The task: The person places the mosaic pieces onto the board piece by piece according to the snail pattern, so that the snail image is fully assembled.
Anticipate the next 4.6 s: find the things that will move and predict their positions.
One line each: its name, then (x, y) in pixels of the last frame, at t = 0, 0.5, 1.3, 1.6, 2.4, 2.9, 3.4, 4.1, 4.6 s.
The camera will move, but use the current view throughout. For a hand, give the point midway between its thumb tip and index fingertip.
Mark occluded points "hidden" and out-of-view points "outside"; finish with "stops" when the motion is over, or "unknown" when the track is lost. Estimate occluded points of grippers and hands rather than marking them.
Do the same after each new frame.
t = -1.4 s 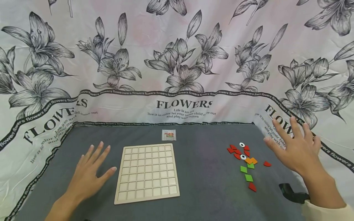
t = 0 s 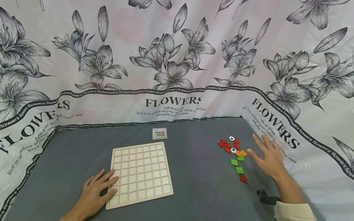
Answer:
red quarter-circle tile: (243, 179) (243, 179) (243, 179) (243, 179) (241, 176) (241, 172) (231, 161) (195, 153) (170, 152)
right hand: (253, 141) (249, 149) (242, 172) (241, 176) (241, 176) (241, 172) (232, 162) (196, 153) (172, 152)

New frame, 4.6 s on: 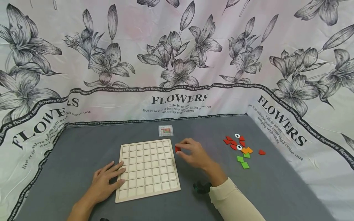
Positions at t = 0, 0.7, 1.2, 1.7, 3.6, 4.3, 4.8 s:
red quarter-circle tile: (178, 149) (162, 152) (161, 155) stops
right hand: (179, 149) (164, 152) (162, 155) (162, 156) (237, 135) (258, 140) (260, 149)

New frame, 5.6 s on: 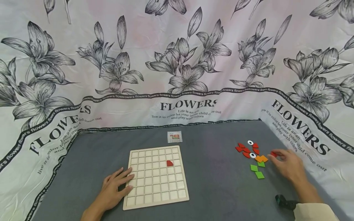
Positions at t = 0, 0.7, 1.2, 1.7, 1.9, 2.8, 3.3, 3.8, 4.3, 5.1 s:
red quarter-circle tile: (274, 154) (244, 154) (216, 156) (187, 159) (182, 160) (170, 169) stops
right hand: (270, 153) (241, 155) (215, 157) (187, 158) (182, 160) (171, 169) (172, 167) (178, 160) (200, 154) (247, 145)

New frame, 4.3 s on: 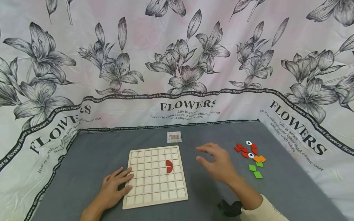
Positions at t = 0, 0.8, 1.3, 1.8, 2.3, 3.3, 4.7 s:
orange square tile: (257, 159) hidden hidden hidden (257, 159) (227, 146) (165, 159)
right hand: (199, 154) (245, 144) (252, 148) (253, 154) (255, 156) (228, 147) (166, 159)

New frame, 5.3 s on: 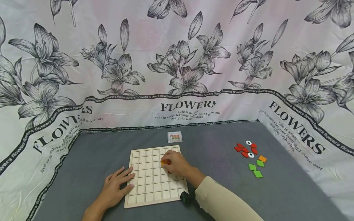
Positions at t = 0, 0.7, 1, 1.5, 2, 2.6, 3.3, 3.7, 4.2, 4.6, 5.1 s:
right hand: (165, 162) (166, 161) (169, 157) (187, 152) (214, 150) (253, 148) (266, 153) (265, 158) (265, 158) (265, 158) (269, 157)

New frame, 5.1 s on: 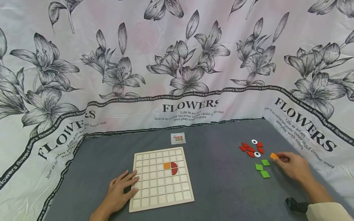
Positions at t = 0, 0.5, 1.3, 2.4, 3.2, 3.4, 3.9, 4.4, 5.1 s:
orange square tile: (274, 157) (262, 153) (220, 155) (176, 165) (167, 172) stops
right hand: (275, 156) (264, 153) (223, 157) (179, 165) (171, 170) (171, 171) (177, 165) (199, 156) (242, 144)

